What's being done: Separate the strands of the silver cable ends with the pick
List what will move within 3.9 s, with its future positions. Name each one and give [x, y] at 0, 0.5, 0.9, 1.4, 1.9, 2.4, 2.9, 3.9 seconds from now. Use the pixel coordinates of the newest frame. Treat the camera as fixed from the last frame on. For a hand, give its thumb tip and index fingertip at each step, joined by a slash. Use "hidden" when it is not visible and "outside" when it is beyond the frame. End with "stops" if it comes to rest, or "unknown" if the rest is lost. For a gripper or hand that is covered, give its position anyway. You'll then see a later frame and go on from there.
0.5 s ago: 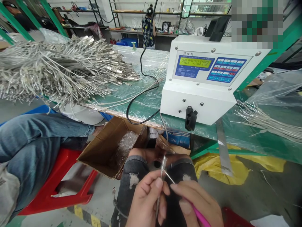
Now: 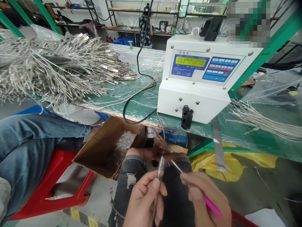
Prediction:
pink-handled metal pick: [198, 190] [188, 201] [186, 201] [186, 198] [194, 195] [188, 201] [187, 198] [185, 203]
right hand: [190, 186]/[181, 180] [182, 195]/[173, 190] [179, 196]/[171, 190] [178, 193]/[171, 188] [187, 190]/[178, 184] [181, 197]/[173, 191] [181, 193]/[172, 187] [179, 203]/[170, 193]

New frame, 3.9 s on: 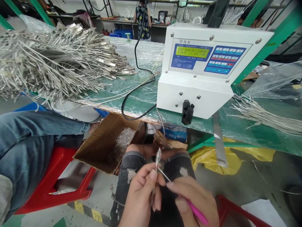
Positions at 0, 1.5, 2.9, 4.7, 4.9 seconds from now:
silver braided cable: [156, 170] [161, 174] [154, 171] [157, 180] [153, 181]
pink-handled metal pick: [185, 199] [184, 182] [182, 203] [175, 183] [174, 179]
left hand: [157, 167]/[160, 167] [162, 173]/[166, 177] [155, 168]/[159, 172] [153, 188]/[155, 191] [156, 185]/[157, 189]
right hand: [179, 199]/[170, 189] [178, 174]/[170, 169] [177, 201]/[167, 190] [155, 177]/[156, 187] [154, 176]/[155, 185]

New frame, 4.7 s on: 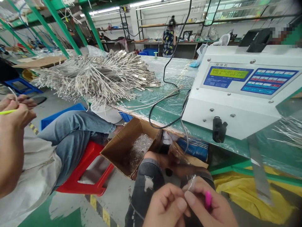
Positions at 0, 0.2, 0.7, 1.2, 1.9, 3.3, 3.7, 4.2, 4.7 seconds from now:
silver braided cable: [187, 191] [183, 192] [183, 189] [184, 189] [187, 192] [186, 191] [191, 195] [193, 205] [186, 208]
pink-handled metal pick: [208, 201] [207, 195] [211, 194] [211, 189] [211, 189] [216, 201] [222, 198] [222, 201] [222, 215]
left hand: [187, 198]/[184, 203] [188, 196]/[185, 201] [188, 192]/[183, 198] [187, 189]/[187, 201] [188, 190]/[189, 201] [186, 186]/[186, 198] [187, 192]/[192, 201] [187, 200]/[194, 209] [185, 213]/[189, 215]
right hand: [186, 188]/[185, 198] [185, 186]/[184, 196] [186, 185]/[191, 174] [187, 185]/[194, 172] [189, 184]/[193, 170] [191, 194]/[196, 176] [208, 187]/[209, 177] [212, 190]/[205, 178] [195, 202]/[199, 200]

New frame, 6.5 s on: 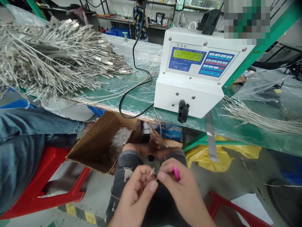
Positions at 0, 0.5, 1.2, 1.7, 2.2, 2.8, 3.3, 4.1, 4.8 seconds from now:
silver braided cable: [149, 178] [142, 175] [142, 180] [144, 181] [142, 181] [143, 182] [143, 182] [151, 183] [151, 173]
pink-handled metal pick: [177, 175] [201, 182] [181, 203] [178, 202] [187, 204] [182, 196] [185, 192] [177, 178] [175, 172]
left hand: [156, 179]/[153, 179] [154, 168]/[154, 176] [153, 170]/[151, 178] [154, 172]/[153, 182] [151, 171]/[149, 181] [154, 172]/[152, 183] [154, 172]/[153, 182] [161, 175]/[160, 186] [156, 172]/[156, 174]
right hand: [157, 170]/[158, 178] [215, 167]/[186, 168] [168, 193]/[163, 192] [167, 188]/[160, 187] [181, 200]/[170, 197] [174, 185]/[166, 185] [176, 182]/[168, 182] [169, 168]/[169, 180] [165, 165]/[166, 177]

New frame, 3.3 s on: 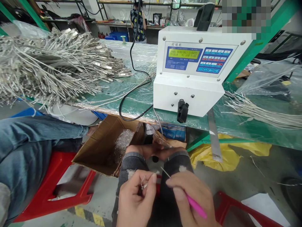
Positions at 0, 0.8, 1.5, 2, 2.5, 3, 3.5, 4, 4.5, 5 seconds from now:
silver braided cable: [144, 185] [152, 186] [152, 176] [155, 174] [158, 175] [158, 173] [160, 177] [159, 177] [152, 173] [149, 174]
pink-handled metal pick: [186, 196] [179, 180] [177, 174] [185, 176] [182, 176] [186, 173] [182, 174] [180, 173] [182, 171] [177, 179]
left hand: [154, 175]/[154, 185] [162, 178]/[162, 189] [156, 176]/[157, 177] [154, 173]/[156, 178] [157, 177]/[160, 180] [157, 174]/[159, 180] [161, 176]/[160, 181] [152, 181]/[160, 178] [154, 175]/[152, 168] [154, 172]/[154, 184]
right hand: [177, 185]/[168, 186] [170, 171]/[171, 183] [166, 168]/[167, 179] [170, 174]/[168, 158] [168, 172]/[168, 178] [170, 175]/[167, 160] [165, 173]/[163, 181] [164, 175]/[164, 180] [168, 173]/[169, 180] [166, 173]/[168, 183]

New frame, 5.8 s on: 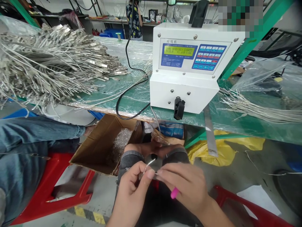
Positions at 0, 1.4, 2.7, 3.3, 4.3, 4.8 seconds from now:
silver braided cable: [146, 173] [147, 175] [146, 173] [147, 174] [152, 176] [144, 172]
pink-handled metal pick: [175, 192] [176, 181] [183, 180] [180, 182] [181, 166] [180, 198]
left hand: [154, 168]/[149, 180] [157, 175]/[158, 175] [159, 168]/[157, 178] [157, 169]/[155, 183] [155, 174]/[161, 178] [157, 168]/[151, 182]
right hand: [160, 176]/[158, 174] [163, 171]/[163, 177] [165, 174]/[164, 167] [164, 171]/[160, 167] [161, 169]/[164, 161] [167, 179]/[163, 180]

